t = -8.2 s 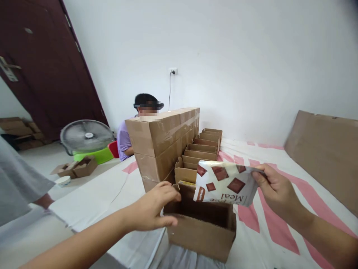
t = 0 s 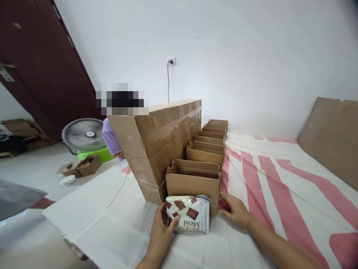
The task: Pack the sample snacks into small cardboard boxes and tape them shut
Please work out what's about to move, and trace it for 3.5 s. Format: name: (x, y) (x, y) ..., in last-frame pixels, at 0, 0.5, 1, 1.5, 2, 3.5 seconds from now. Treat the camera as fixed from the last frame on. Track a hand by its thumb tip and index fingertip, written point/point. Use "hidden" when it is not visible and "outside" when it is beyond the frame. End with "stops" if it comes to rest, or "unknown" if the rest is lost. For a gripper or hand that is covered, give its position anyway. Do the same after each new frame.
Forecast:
white Meal snack pouch: (189, 214) (190, 209) (190, 200) stops
small white label: hidden hidden hidden hidden (180, 230) (224, 258)
left hand: (175, 213)/(167, 204) (183, 223)/(187, 210) (183, 212)/(185, 206) (184, 211)/(185, 208) (177, 236)/(183, 228) (220, 258)/(217, 257)
right hand: (220, 210)/(218, 195) (221, 210)/(220, 206) (221, 210)/(220, 206) (221, 209)/(220, 205) (222, 208)/(221, 205) (224, 249)/(225, 251)

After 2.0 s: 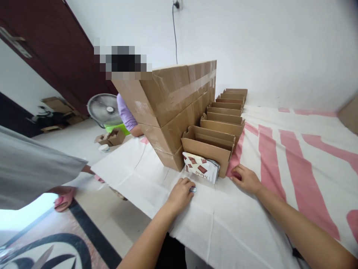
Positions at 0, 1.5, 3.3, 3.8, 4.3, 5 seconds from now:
small white label: (193, 189) (232, 213) hidden hidden hidden hidden
left hand: (191, 193)/(196, 188) (228, 213)/(226, 212) unknown
right hand: (232, 176)/(232, 174) (233, 207)/(233, 208) unknown

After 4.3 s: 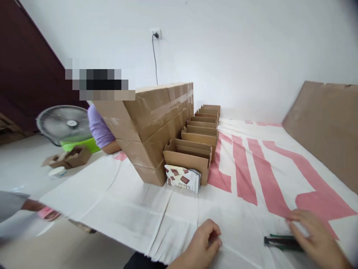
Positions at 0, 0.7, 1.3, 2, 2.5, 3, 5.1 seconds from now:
left hand: (215, 245)/(218, 237) (188, 184)/(176, 173) (186, 185)/(179, 175) (184, 185)/(176, 175) stops
right hand: (280, 228)/(280, 225) (251, 246)/(250, 244) (238, 216)/(236, 211) (209, 152)/(215, 138) (208, 156)/(212, 143) (208, 155)/(212, 141) (98, 218)/(122, 185)

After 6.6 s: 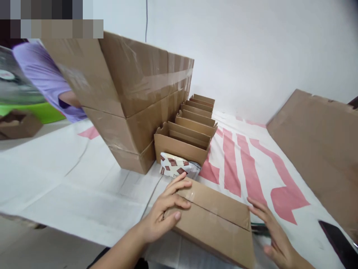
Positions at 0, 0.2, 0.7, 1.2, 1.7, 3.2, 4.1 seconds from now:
taped small cardboard box with blue snack: (211, 220) (211, 218) (209, 217) (196, 223) (198, 225) (209, 223) (207, 221)
green utility knife: (261, 229) (258, 231) (261, 195) (216, 190) (230, 198) (265, 208) hidden
left hand: (181, 215)/(189, 209) (181, 213)/(191, 207) (179, 213)/(183, 182) (179, 216)/(184, 183) (180, 219)/(189, 194) (179, 215)/(186, 198) (179, 212)/(186, 196)
right hand: (261, 246)/(248, 209) (255, 235)/(249, 219) (258, 197)/(254, 183) (204, 197)/(185, 186) (216, 210)/(197, 195) (263, 211)/(254, 196) (225, 215)/(219, 207)

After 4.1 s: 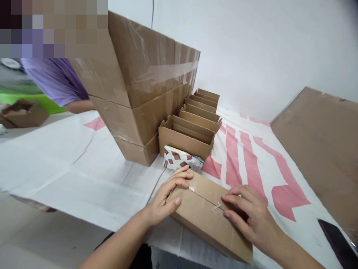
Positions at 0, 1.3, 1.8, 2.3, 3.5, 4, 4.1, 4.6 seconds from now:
taped small cardboard box with blue snack: (210, 213) (212, 214) (215, 214) (213, 222) (226, 223) stops
left hand: (182, 203)/(189, 189) (183, 205)/(191, 189) (181, 207)/(182, 184) (187, 246)/(188, 229) (186, 254)/(201, 231) (185, 263)/(192, 229) (183, 268)/(190, 226) (186, 258)/(190, 230)
right hand: (227, 208)/(222, 201) outside/(262, 267) (263, 235)/(258, 230) outside/(242, 242) (288, 265)/(270, 251) (261, 257)/(248, 208) (261, 257)/(247, 206) (257, 250)/(242, 205)

